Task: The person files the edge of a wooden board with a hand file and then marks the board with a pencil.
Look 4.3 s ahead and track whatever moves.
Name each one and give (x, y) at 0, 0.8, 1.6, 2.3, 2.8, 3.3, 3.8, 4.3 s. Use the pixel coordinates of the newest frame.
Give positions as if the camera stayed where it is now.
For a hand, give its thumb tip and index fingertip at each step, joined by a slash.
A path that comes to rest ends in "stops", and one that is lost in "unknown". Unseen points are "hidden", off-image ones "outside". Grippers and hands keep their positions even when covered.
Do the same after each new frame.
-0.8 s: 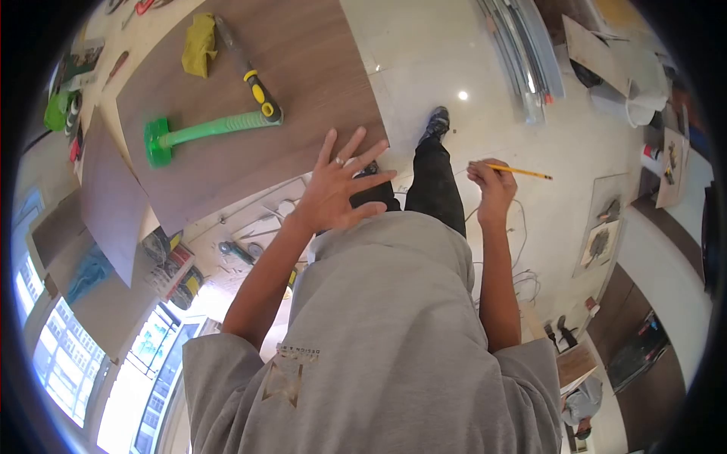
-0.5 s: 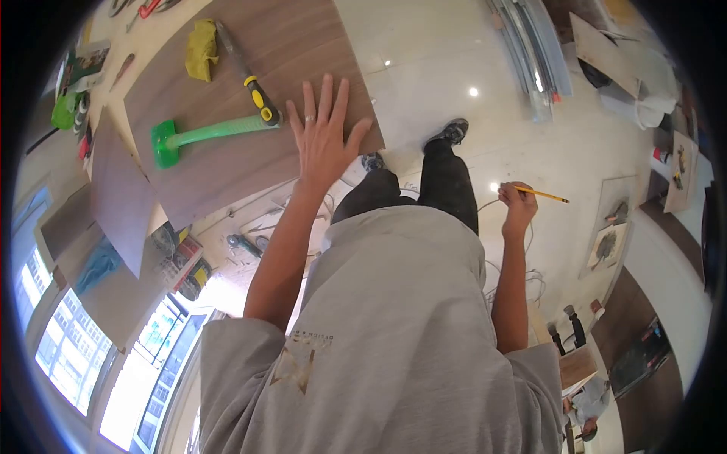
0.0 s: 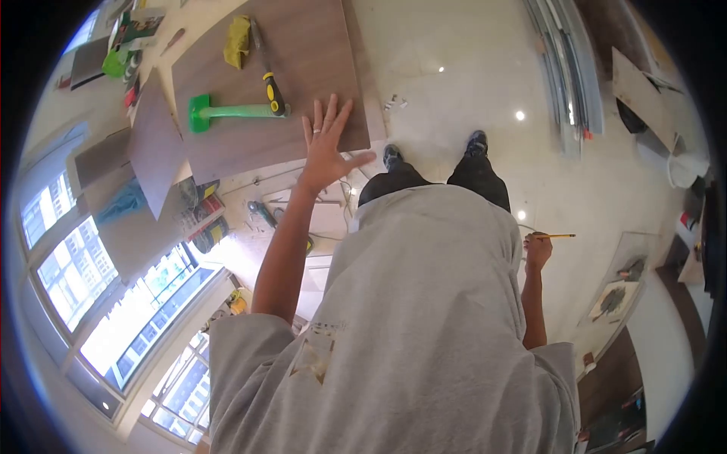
yellow pencil: (553, 236) (605, 176) (528, 52) (393, 56) (395, 57) (398, 59) (400, 63) outside
left hand: (374, 165)/(348, 100) (376, 142)/(342, 105) (338, 46)/(329, 23) (322, 46)/(313, 29) (326, 46)/(317, 27) stops
right hand: (530, 233)/(532, 232) (581, 182)/(583, 179) (500, 70)/(504, 66) (364, 71)/(372, 67) (361, 69)/(369, 65) (362, 74)/(370, 68) (360, 78)/(369, 72) (348, 12)/(358, 8)

